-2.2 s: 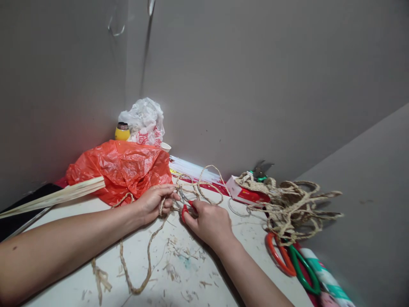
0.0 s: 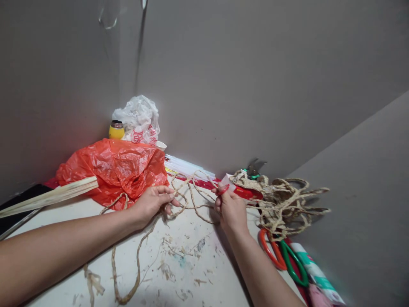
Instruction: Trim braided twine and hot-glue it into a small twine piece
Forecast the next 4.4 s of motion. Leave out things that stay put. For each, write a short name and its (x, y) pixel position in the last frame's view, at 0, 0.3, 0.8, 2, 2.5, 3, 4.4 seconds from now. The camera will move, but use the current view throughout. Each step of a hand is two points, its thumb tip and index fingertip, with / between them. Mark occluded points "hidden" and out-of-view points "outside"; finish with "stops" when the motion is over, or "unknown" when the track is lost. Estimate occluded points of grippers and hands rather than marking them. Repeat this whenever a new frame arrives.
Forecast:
small red-handled scissors: (219, 188) (206, 192) (204, 190) (225, 184) (251, 181) (224, 194) (181, 201)
length of braided twine: (179, 196) (179, 200) (187, 204) (187, 198) (183, 200) (179, 198) (156, 211)
left hand: (226, 193)/(224, 195) (226, 193)/(225, 191) (237, 207)/(232, 207) (233, 199)/(232, 210) (232, 203)/(229, 202) (226, 190)/(220, 191) (232, 197)/(235, 186)
right hand: (268, 180)/(263, 190) (245, 189)/(248, 204) (240, 191)/(244, 204) (265, 179)/(268, 195) (293, 173)/(293, 185) (270, 180)/(271, 193) (234, 198)/(235, 208)

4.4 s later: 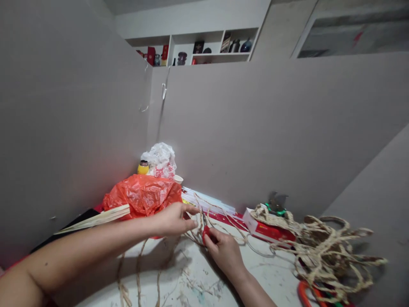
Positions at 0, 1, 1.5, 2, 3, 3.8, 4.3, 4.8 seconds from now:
small red-handled scissors: (204, 229) (202, 232) (203, 229) (204, 234) (210, 243) (205, 240) (207, 242) (209, 241)
length of braided twine: (194, 224) (193, 233) stops
bundle of pale dried strips: (99, 219) (138, 195) (155, 185) (158, 190) (166, 203) stops
red plastic bag: (144, 195) (147, 205) (153, 200) (155, 203) (148, 210) stops
black smartphone: (72, 229) (72, 229) (72, 229) (72, 229) (49, 240) (67, 233) (71, 239) (72, 237)
left hand: (247, 224)/(250, 215) (188, 213)/(192, 215) (211, 181)/(213, 175) (203, 195)/(208, 189) (130, 232)/(136, 208) (136, 233)/(130, 241) (141, 236)/(141, 221) (140, 235)/(139, 212)
right hand: (253, 230)/(255, 242) (249, 233)/(253, 243) (249, 234)/(253, 245) (248, 235)/(252, 245) (248, 239)/(251, 246) stops

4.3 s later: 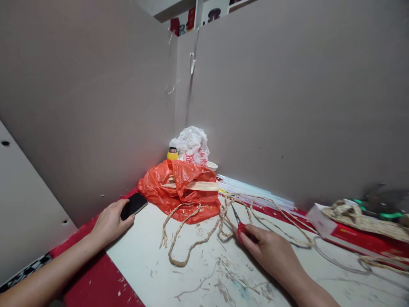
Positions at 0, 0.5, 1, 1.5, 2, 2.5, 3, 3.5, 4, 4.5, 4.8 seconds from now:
small red-handled scissors: (240, 225) (241, 225) (242, 225) (242, 225) (242, 226) (242, 226) (241, 225) (240, 224) (257, 212) (251, 202) (264, 197)
length of braided twine: (224, 217) (224, 217) (224, 217) (224, 217) (224, 217) (224, 217) (224, 217) (224, 217) (224, 213) (229, 197) (235, 196)
black smartphone: (131, 207) (132, 206) (131, 207) (131, 206) (131, 205) (130, 205) (132, 196) (134, 196) (161, 197) stops
left hand: (180, 211)/(179, 200) (180, 211)/(177, 192) (181, 212)/(177, 190) (181, 211)/(176, 189) (181, 209)/(177, 190) (177, 211)/(174, 190) (180, 201)/(177, 182) (182, 202)/(178, 183) (230, 209)/(233, 198) (271, 197)/(267, 203) (272, 192)/(271, 198)
right hand: (287, 229)/(292, 239) (286, 229)/(292, 239) (286, 229)/(291, 237) (286, 229)/(291, 238) (286, 229)/(291, 238) (286, 230)/(291, 238) (286, 229)/(292, 239) (287, 230)/(292, 240) (305, 214)/(316, 233) (309, 210)/(318, 231) (322, 204)/(312, 210)

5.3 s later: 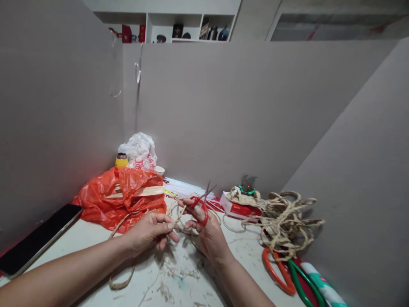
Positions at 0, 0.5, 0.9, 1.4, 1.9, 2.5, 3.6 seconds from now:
small red-handled scissors: (203, 200) (208, 209) (206, 215) (187, 236) (184, 237) (184, 237) (188, 233)
left hand: (224, 222)/(224, 228) (221, 223)/(223, 222) (220, 219)/(217, 220) (214, 212)/(213, 210) (214, 211)/(212, 210) (213, 212)/(212, 211) (214, 215)/(214, 211)
right hand: (242, 204)/(233, 198) (238, 211)/(234, 198) (237, 211)/(234, 200) (226, 230)/(234, 237) (228, 231)/(235, 234) (230, 230)/(235, 237) (231, 226)/(237, 235)

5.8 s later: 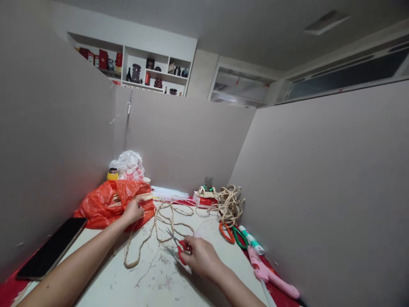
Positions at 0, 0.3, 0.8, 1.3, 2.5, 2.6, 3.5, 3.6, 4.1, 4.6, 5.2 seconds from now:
small red-handled scissors: (179, 245) (177, 248) (167, 250) (161, 243) (166, 241) stops
length of braided twine: hidden (149, 211) (168, 196) (183, 189) (183, 196) (183, 193) (187, 185) (187, 184) (186, 186) (185, 183) (184, 179)
right hand: (233, 250)/(235, 250) (233, 249)/(234, 247) (215, 255)/(214, 248) (202, 251)/(206, 251) (222, 190)/(225, 193) (222, 189)/(224, 192) (226, 178)/(228, 181) (226, 177)/(228, 180) (224, 180)/(224, 180) (227, 176)/(230, 180) (230, 173)/(233, 177)

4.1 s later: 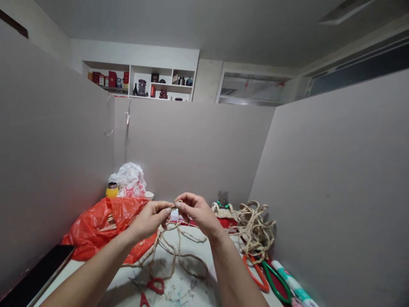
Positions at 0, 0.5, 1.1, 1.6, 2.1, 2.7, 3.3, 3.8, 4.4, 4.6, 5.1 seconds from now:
length of braided twine: (176, 209) (174, 206) (174, 200) (173, 201) (164, 202) (163, 205) (163, 204) (162, 206) (164, 205) (163, 207) (164, 208)
left hand: (225, 207)/(229, 205) (221, 206)/(226, 203) (216, 201)/(219, 199) (219, 201)/(220, 205) (212, 192)/(214, 193) (212, 194)/(212, 190) (209, 194)/(211, 190) (211, 198)/(213, 194) (218, 203)/(214, 204) (217, 202)/(214, 202) (214, 199)/(212, 201)
right hand: (224, 200)/(225, 200) (227, 196)/(232, 200) (231, 192)/(237, 196) (228, 192)/(234, 198) (217, 201)/(223, 204) (213, 205)/(218, 209) (213, 207)/(215, 207) (207, 216)/(205, 215) (208, 212)/(205, 215) (208, 212)/(207, 217) (208, 213)/(206, 220)

